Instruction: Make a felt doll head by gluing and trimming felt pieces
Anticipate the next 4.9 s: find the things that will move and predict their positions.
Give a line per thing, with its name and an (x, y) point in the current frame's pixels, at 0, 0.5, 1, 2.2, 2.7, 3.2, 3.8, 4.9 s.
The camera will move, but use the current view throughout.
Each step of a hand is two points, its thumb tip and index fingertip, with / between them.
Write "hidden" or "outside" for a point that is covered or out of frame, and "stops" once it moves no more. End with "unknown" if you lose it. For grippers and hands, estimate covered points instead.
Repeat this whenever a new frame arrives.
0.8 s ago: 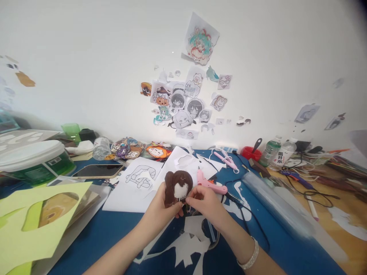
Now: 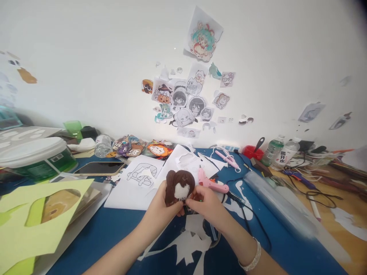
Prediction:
left hand: (184, 202)/(179, 182) (186, 201)/(180, 182) (187, 202)/(181, 184) (191, 205)/(181, 180) (190, 204)/(179, 178) (188, 207)/(181, 178) (187, 205)/(182, 180) (185, 201)/(180, 178)

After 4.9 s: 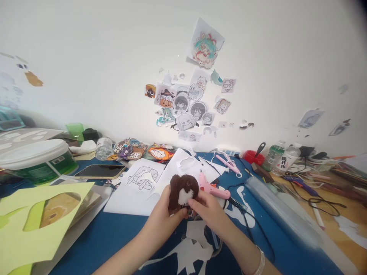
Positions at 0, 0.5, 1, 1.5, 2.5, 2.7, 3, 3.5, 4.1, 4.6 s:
brown and white felt doll head: (183, 192) (182, 193) (181, 193) (180, 192) (179, 190) (178, 187) (174, 184) (174, 184) (180, 187) (178, 187)
tiny dark felt piece: hidden hidden hidden (186, 203) (194, 192) (194, 191) (193, 193) (192, 193) (189, 200) (184, 202)
left hand: (187, 207)/(181, 182) (183, 205)/(180, 184) (182, 205)/(180, 184) (183, 207)/(181, 186) (187, 201)/(178, 183) (187, 202)/(176, 181) (181, 192)/(173, 180) (183, 194)/(167, 174) (183, 203)/(189, 206) (183, 196)/(183, 207)
right hand: (188, 199)/(188, 203) (189, 203)/(186, 206) (189, 203)/(185, 206) (192, 200)/(189, 206) (195, 191)/(195, 189) (197, 190)/(195, 187) (195, 191)/(195, 192) (194, 191)/(194, 192) (195, 198)/(189, 202) (190, 202)/(183, 207)

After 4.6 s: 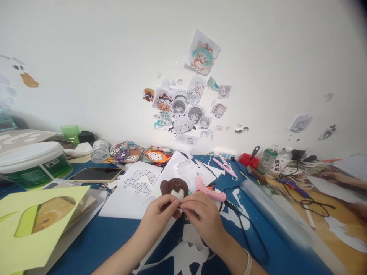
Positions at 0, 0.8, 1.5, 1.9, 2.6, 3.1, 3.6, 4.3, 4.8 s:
brown and white felt doll head: (175, 190) (164, 185) (160, 184) (160, 184) (159, 184) (160, 185) (163, 185) stops
pink hot glue gun: (208, 190) (206, 182) (200, 198) (197, 204) (198, 206) (199, 198) (201, 194) stops
tiny dark felt piece: (181, 205) (173, 196) (170, 192) (170, 192) (169, 191) (170, 192) (173, 194) stops
left hand: (180, 199)/(180, 210) (171, 191)/(171, 201) (167, 189)/(168, 197) (167, 190)/(168, 199) (167, 189)/(166, 198) (168, 190)/(168, 198) (169, 192)/(170, 200) stops
right hand: (186, 205)/(180, 209) (211, 188)/(207, 181) (198, 202)/(197, 200) (194, 209)/(195, 203) (195, 211)/(197, 205) (199, 201)/(197, 202) (200, 195)/(202, 202) stops

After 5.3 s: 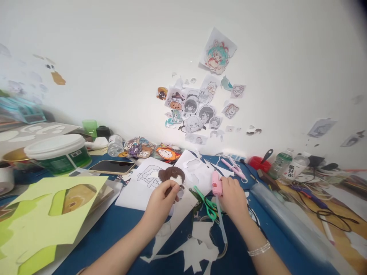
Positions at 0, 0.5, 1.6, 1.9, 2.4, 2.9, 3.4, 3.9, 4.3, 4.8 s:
brown and white felt doll head: (173, 179) (182, 182) (188, 185) (188, 185) (187, 184) (186, 183) (187, 185) (186, 185) (182, 183) (180, 183)
tiny dark felt piece: (182, 187) (190, 195) (194, 201) (195, 202) (195, 199) (193, 197) (195, 203) (192, 202) (190, 192) (188, 191)
left hand: (178, 184)/(178, 194) (186, 192)/(186, 202) (191, 198)/(190, 210) (191, 199)/(190, 210) (190, 198)/(189, 209) (188, 196)/(189, 207) (191, 200)/(190, 211) (191, 197)/(189, 207) (188, 189)/(186, 199) (187, 187)/(184, 197)
right hand: (221, 188)/(220, 184) (203, 196)/(198, 191) (198, 202)/(193, 202) (199, 201)/(193, 206) (219, 184)/(218, 192) (217, 184)/(216, 185) (197, 202)/(194, 204) (192, 204)/(193, 207) (203, 194)/(203, 201) (210, 185)/(209, 189)

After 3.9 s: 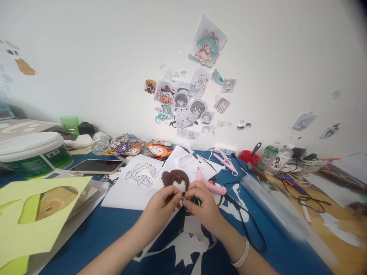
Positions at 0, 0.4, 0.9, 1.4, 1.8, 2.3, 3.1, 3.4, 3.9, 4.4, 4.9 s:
brown and white felt doll head: (177, 182) (172, 180) (170, 180) (171, 183) (174, 189) (177, 191) (176, 190) (175, 184) (181, 186) stops
tiny dark felt piece: (183, 198) (180, 189) (179, 187) (179, 191) (183, 197) (185, 200) (185, 200) (189, 195) (189, 197) (186, 200) (186, 200)
left hand: (181, 193)/(180, 203) (178, 185)/(176, 196) (177, 183)/(175, 194) (178, 185)/(176, 197) (181, 190)/(178, 203) (182, 194)/(181, 206) (182, 193)/(181, 205) (177, 189)/(180, 188) (180, 194)/(183, 176) stops
right hand: (183, 200)/(184, 203) (193, 189)/(193, 196) (201, 181)/(200, 184) (194, 191)/(193, 191) (192, 207)/(185, 206) (194, 209)/(185, 207) (193, 205)/(189, 206) (193, 192)/(193, 198) (191, 197)/(192, 200) (189, 200)/(189, 203) (189, 198)/(190, 203)

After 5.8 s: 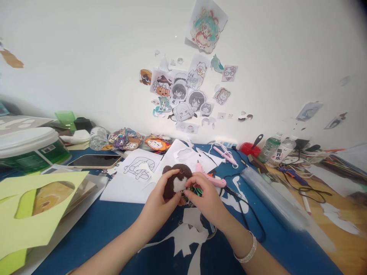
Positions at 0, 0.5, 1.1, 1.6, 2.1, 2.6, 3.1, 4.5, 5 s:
left hand: (181, 190)/(179, 172) (181, 191)/(179, 173) (181, 192)/(179, 173) (181, 192)/(179, 175) (177, 192)/(178, 175) (176, 193)/(178, 177) (177, 194)/(178, 177) (181, 192)/(174, 171) (176, 178)/(178, 177)
right hand: (188, 191)/(186, 189) (188, 192)/(186, 189) (188, 192)/(186, 189) (188, 193)/(186, 189) (188, 195)/(185, 188) (187, 197)/(185, 189) (187, 197)/(185, 190) (193, 188)/(193, 178) (195, 180)/(197, 172)

